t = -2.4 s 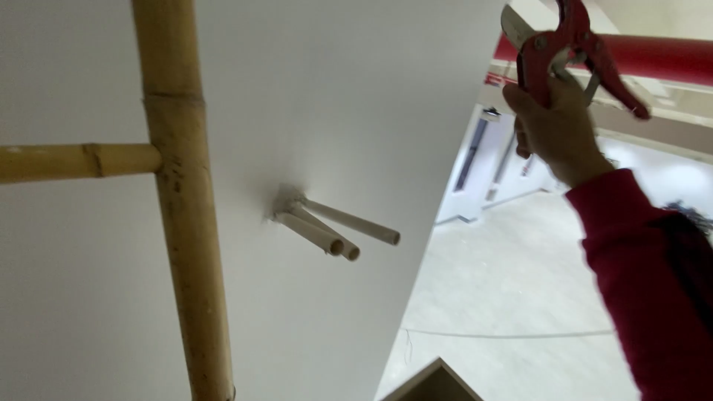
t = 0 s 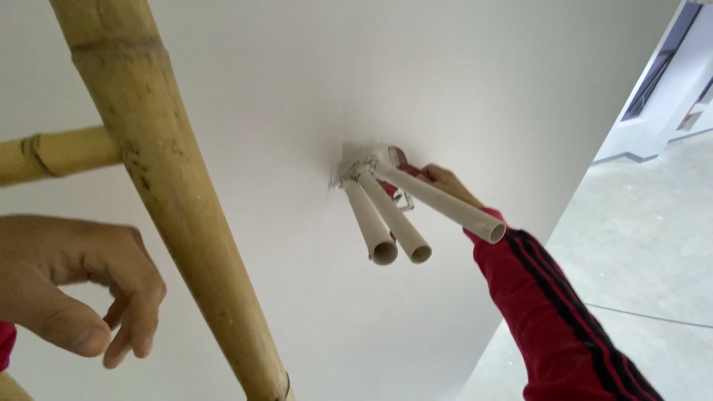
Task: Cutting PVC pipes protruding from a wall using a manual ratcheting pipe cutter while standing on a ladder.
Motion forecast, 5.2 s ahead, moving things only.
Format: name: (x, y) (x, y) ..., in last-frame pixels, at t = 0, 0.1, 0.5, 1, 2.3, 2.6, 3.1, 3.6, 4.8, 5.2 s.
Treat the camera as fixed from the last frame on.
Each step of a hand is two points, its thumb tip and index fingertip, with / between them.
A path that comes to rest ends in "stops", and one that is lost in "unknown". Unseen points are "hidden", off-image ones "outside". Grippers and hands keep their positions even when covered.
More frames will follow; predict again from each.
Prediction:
red ratcheting pipe cutter: (401, 174) (390, 197) (394, 187) (386, 209) (400, 179) (400, 177) (402, 171) (399, 175) (325, 264) (322, 266)
right hand: (415, 178)/(412, 184) (410, 193)/(409, 204) (405, 199)/(408, 201) (371, 211)/(372, 216) (379, 213)/(420, 143) (397, 203)/(423, 148) (420, 172)/(423, 166) (419, 178)/(423, 170) (335, 254)/(336, 271) (337, 250)/(333, 257)

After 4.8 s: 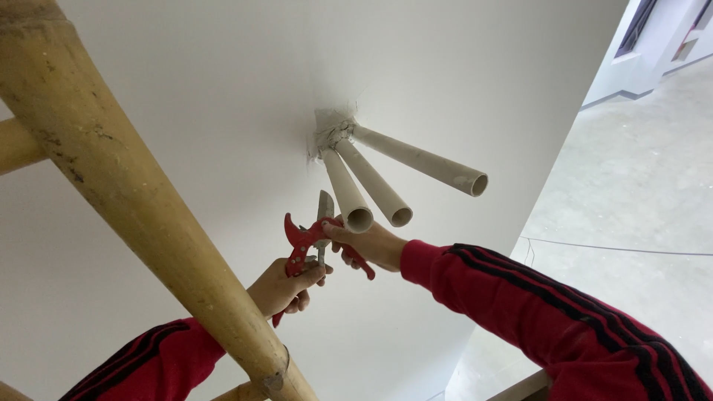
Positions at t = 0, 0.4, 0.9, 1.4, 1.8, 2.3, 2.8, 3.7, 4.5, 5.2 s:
red ratcheting pipe cutter: (315, 237) (313, 240) (318, 253) (298, 227) (304, 219) (305, 217) (307, 222) (320, 209) (325, 225) (341, 281)
left hand: (323, 270)/(325, 280) (319, 275)/(312, 283) (320, 279)/(314, 283) (302, 243)/(297, 261) (305, 239)/(296, 259) (306, 234)/(300, 248) (302, 230)/(302, 249) (310, 214)/(304, 218) (213, 301)/(211, 290) (344, 238)/(348, 244)
right hand: (323, 227)/(327, 244) (326, 222)/(323, 229) (330, 226)/(326, 234) (318, 257)/(309, 258) (324, 243)/(327, 245) (303, 240)/(317, 233) (308, 244)/(305, 231) (316, 234)/(316, 225) (333, 238)/(330, 235) (333, 253)/(326, 251)

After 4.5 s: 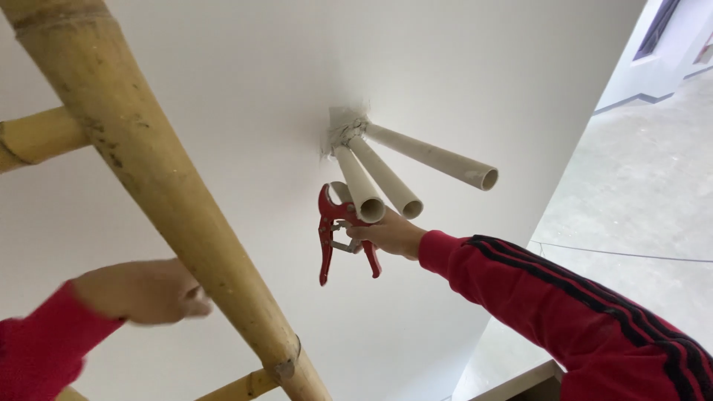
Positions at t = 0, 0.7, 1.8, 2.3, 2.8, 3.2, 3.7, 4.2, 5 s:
red ratcheting pipe cutter: (339, 217) (353, 271) (322, 245) (287, 215) outside (509, 132) (477, 147) (444, 126) (461, 150)
left hand: (231, 286)/(228, 277) (360, 221)/(364, 228) (311, 213)/(304, 197) (246, 170)/(249, 192) outside/(76, 33) (213, 134)/(215, 118) (389, 296)/(375, 290) (386, 343)/(381, 333) (382, 383)/(381, 378)
right hand: (346, 229)/(342, 227) (346, 243)/(339, 242) (339, 269)/(337, 272) (351, 301)/(260, 282) (512, 74)/(471, 66) (540, 163)/(500, 158) (500, 170)/(516, 164) (459, 143)/(473, 152) (470, 165)/(484, 169)

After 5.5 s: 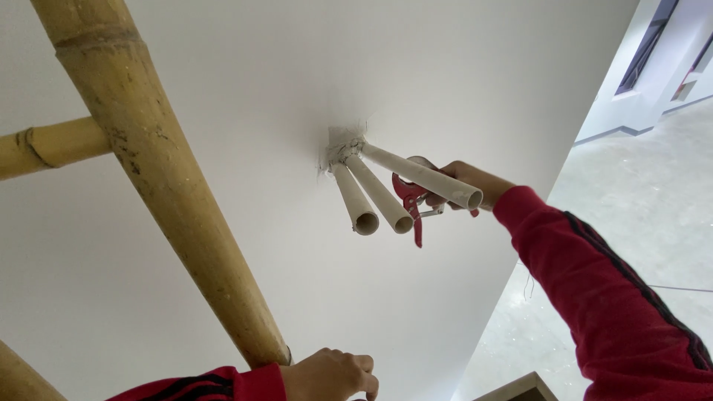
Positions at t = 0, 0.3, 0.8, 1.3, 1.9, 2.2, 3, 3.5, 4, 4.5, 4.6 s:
red ratcheting pipe cutter: (417, 192) (410, 194) (395, 187) (395, 180) (393, 182) (394, 181) (391, 182) (391, 180) stops
left hand: outside/(366, 400) outside/(363, 398) (370, 371)/(374, 355) (386, 286)/(354, 237) (392, 277)/(361, 232) (378, 271)/(408, 228) (365, 245)/(399, 238) (348, 240)/(384, 233) (350, 246)/(390, 244) (339, 243)/(369, 240) (342, 244)/(374, 242)
right hand: (433, 202)/(434, 208) (417, 206)/(420, 203) (381, 196)/(393, 197) (376, 181)/(386, 192) (393, 209)/(390, 182) (408, 207)/(393, 180) (410, 207)/(392, 182) (405, 205)/(391, 175) stops

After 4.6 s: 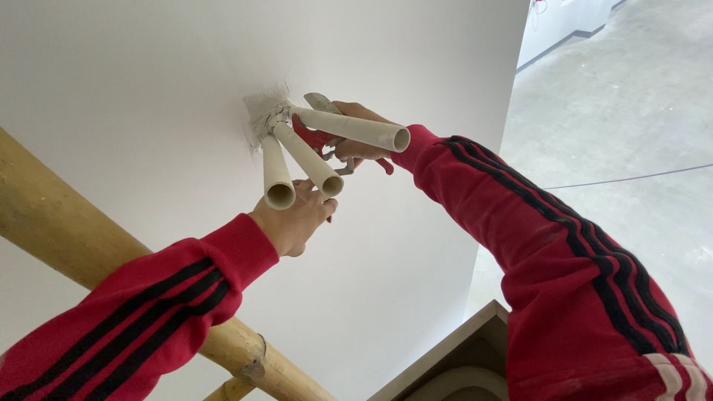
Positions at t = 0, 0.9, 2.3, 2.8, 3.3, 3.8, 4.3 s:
red ratcheting pipe cutter: (320, 137) (321, 138) (324, 137) (330, 136) (331, 123) stops
left hand: (290, 221)/(326, 210) (295, 230)/(340, 209) (297, 220)/(334, 200) (356, 364)/(354, 358) (346, 375)/(338, 375) (334, 373)/(340, 374) (331, 367)/(334, 369)
right hand: (340, 159)/(321, 133) (340, 156)/(317, 135) (329, 209)/(343, 135) (331, 161)/(339, 118) (356, 149)/(359, 115) (353, 150)/(353, 111) (361, 135)/(361, 111)

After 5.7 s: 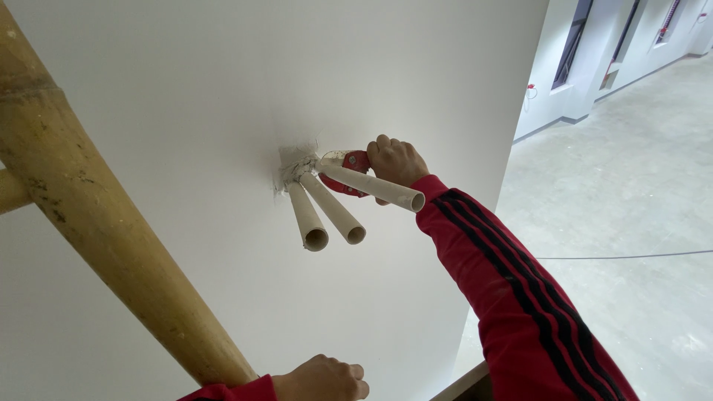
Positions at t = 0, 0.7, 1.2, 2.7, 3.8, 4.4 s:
red ratcheting pipe cutter: (350, 172) (355, 164) (353, 165) (344, 183) (395, 161) (420, 11)
left hand: (342, 397)/(335, 395) outside (353, 398)/(342, 398) (371, 300)/(348, 254) (328, 240)/(327, 235) (356, 236)/(317, 254)
right hand: (387, 186)/(381, 160) (378, 182)/(374, 142) (381, 154)/(381, 152) (339, 221)/(349, 188) (401, 176)/(420, 176) (420, 27)/(401, 30)

